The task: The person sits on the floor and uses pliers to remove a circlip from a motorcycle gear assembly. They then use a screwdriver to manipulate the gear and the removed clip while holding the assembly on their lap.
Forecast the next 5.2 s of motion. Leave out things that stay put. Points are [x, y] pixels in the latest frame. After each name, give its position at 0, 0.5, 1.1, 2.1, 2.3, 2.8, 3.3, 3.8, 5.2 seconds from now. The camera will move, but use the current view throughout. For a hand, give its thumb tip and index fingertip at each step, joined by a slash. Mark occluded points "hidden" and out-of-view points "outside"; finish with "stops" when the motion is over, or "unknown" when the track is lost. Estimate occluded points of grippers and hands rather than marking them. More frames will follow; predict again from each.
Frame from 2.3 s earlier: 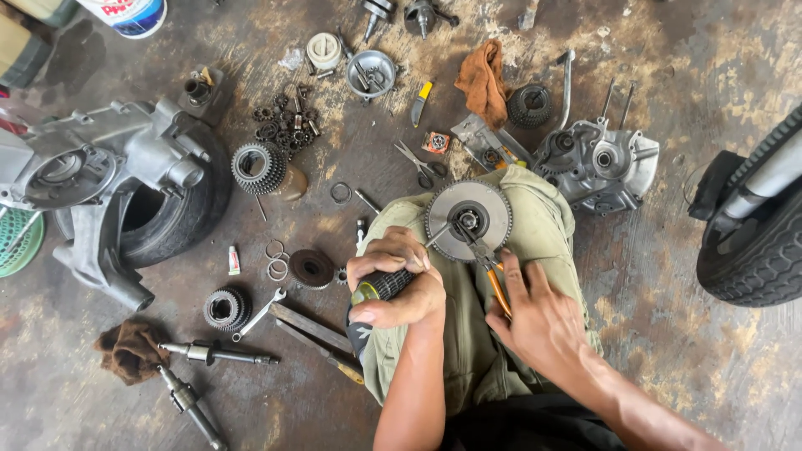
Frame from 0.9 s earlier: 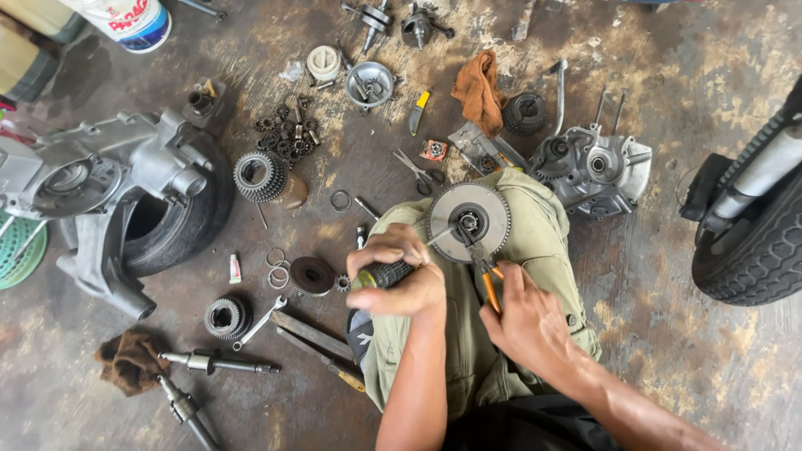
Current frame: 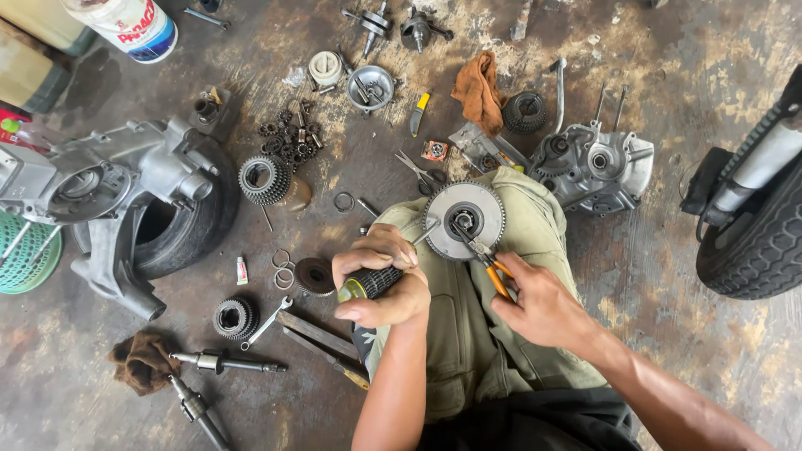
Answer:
black and yellow screwdriver: [383, 273] [437, 217] [443, 219] [449, 212] [449, 212] [450, 214] [445, 216] [444, 214] [443, 203]
left hand: [338, 320]/[384, 268] [440, 226]/[449, 180] [455, 243]/[455, 185] [454, 226]/[454, 194] [456, 226]/[456, 192] [455, 232]/[453, 188] [448, 233]/[449, 183] [455, 231]/[456, 195] [456, 218]/[459, 187]
right hand: [497, 303]/[489, 265] [492, 305]/[495, 262] [492, 305]/[497, 265] [477, 301]/[479, 273] [475, 302]/[471, 283] [478, 302]/[486, 268] [497, 300]/[497, 262] [503, 301]/[487, 269] [503, 294]/[487, 274]

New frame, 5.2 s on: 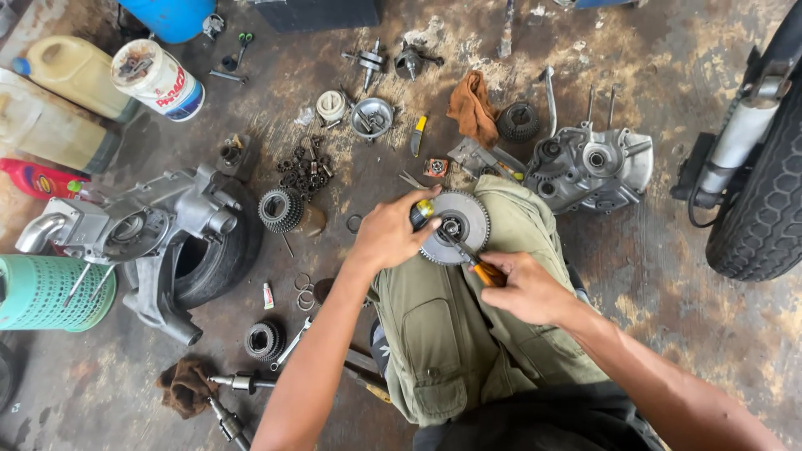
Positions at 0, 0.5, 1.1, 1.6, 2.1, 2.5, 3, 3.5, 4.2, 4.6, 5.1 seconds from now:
large silver gear assembly: [452, 228] [449, 228] [450, 223] [445, 224] [443, 226] stops
orange-handled pliers: [476, 263] [468, 265] [467, 262] [466, 260] [466, 260] [460, 262] [455, 260] [459, 263] [457, 257] [460, 261] [462, 262]
black and yellow screwdriver: [420, 214] [421, 231] [422, 239] [415, 239] [413, 240] [411, 241] [413, 241] [414, 242] [407, 244] stops
left hand: [431, 226]/[434, 198] [424, 242]/[436, 197] [432, 231]/[435, 221] [435, 224]/[429, 224] [427, 225]/[425, 224] [427, 225]/[424, 224] [426, 225]/[424, 222] [428, 228]/[426, 222] [420, 229]/[418, 224] stops
right hand: [489, 296]/[475, 278] [484, 298]/[471, 291] [477, 299]/[470, 292] [476, 297]/[474, 296] [475, 298]/[471, 295] [471, 299]/[465, 299] [460, 277]/[463, 261] [459, 275]/[474, 277] [463, 270]/[473, 278] [464, 268]/[476, 290] [464, 270]/[473, 294]

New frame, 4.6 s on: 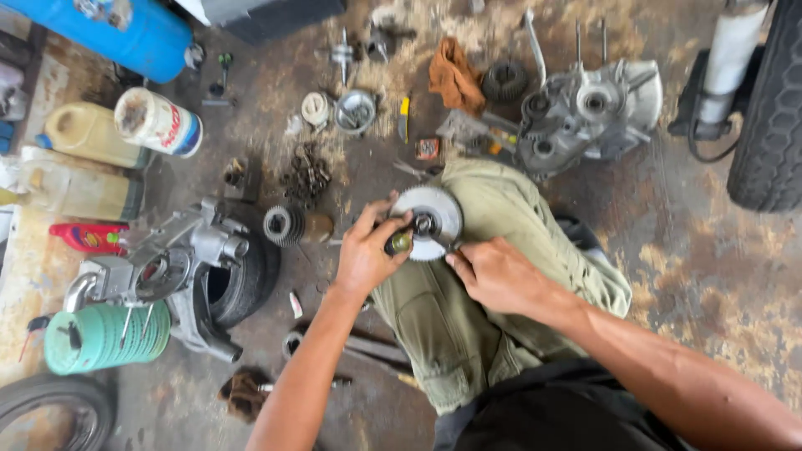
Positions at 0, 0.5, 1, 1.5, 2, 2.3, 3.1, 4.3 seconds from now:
black and yellow screwdriver: [396, 243] [394, 244] [393, 245] [305, 294] [372, 238] [384, 207] [283, 246] [403, 241]
left hand: [409, 231]/[407, 222] [406, 229]/[404, 222] [409, 229]/[407, 221] [304, 277]/[315, 282] [387, 228]/[379, 209] [406, 210]/[396, 220] [296, 224]/[306, 231] [411, 245]/[411, 210]

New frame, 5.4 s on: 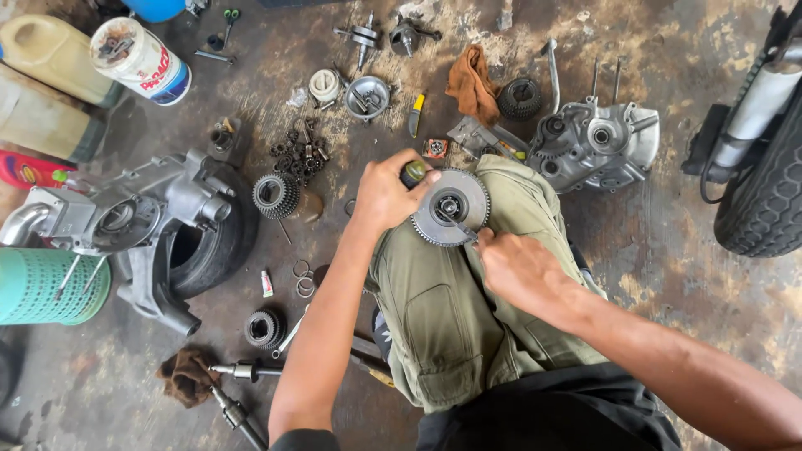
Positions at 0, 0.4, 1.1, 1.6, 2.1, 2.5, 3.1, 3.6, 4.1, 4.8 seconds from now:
left hand: [433, 179]/[428, 170] [436, 175]/[433, 171] [432, 180]/[428, 171] [437, 176]/[429, 170] [448, 186]/[422, 173] [454, 174]/[421, 165] [457, 174]/[421, 161] stops
right hand: [496, 251]/[489, 243] [481, 247]/[494, 255] [477, 254]/[496, 268] [475, 254]/[486, 274] [473, 251]/[479, 271] [462, 252]/[469, 277] [462, 253]/[468, 277] [462, 249]/[463, 272] [461, 250]/[461, 270] [464, 280]/[485, 255]

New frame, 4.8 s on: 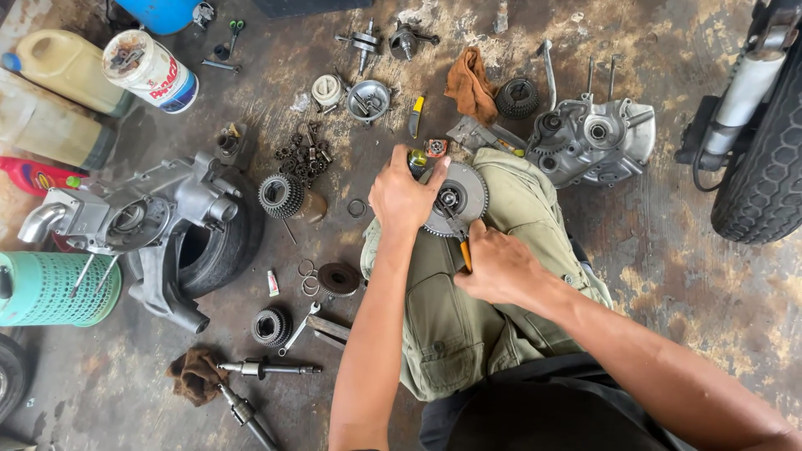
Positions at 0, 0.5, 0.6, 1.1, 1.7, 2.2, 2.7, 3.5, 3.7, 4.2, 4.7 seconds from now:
right hand: [457, 273]/[478, 248] [469, 263]/[487, 240] [468, 260]/[486, 240] [477, 262]/[481, 222] [466, 268]/[479, 223] [467, 270]/[474, 227] [465, 272]/[473, 227] [458, 280]/[467, 225] [453, 281]/[458, 226] [461, 282]/[460, 228] [466, 285]/[465, 229]

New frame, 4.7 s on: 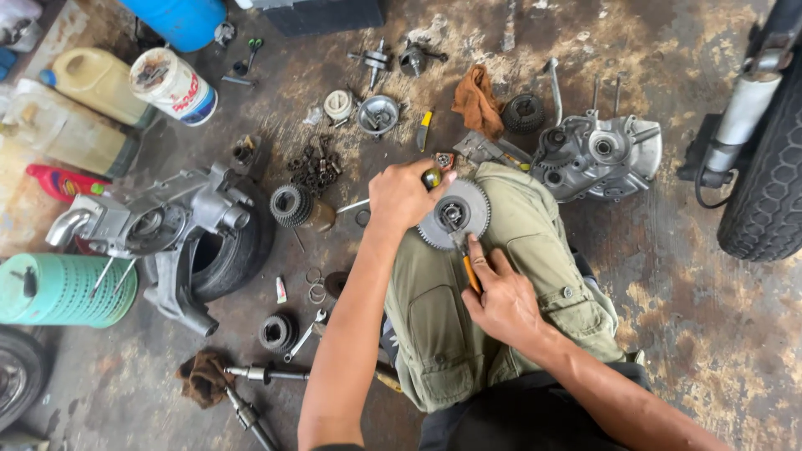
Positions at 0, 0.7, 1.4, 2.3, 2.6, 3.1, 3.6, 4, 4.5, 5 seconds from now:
orange-handled pliers: [465, 257] [467, 251] [483, 237] [475, 248] [468, 250] [468, 247] [469, 250] [462, 255] stops
black and yellow screwdriver: [426, 180] [411, 178] [391, 192] [426, 160] [421, 160] [418, 155] [419, 162] [410, 164] [405, 166] [421, 165]
left hand: [445, 180]/[431, 179] [435, 180]/[424, 190] [413, 183]/[402, 190] [441, 163]/[425, 150] [438, 159]/[418, 154] [433, 156]/[416, 152] [432, 161]/[419, 157] [425, 161]/[408, 160] [420, 163]/[403, 168] [468, 173]/[414, 165]
right hand: [467, 292]/[467, 238] [477, 288]/[467, 232] [508, 261]/[476, 223] [493, 278]/[471, 233] [481, 283]/[467, 234] [481, 283]/[465, 234] [490, 282]/[475, 257] [467, 291]/[460, 240] [459, 288]/[461, 237] [453, 288]/[463, 239]

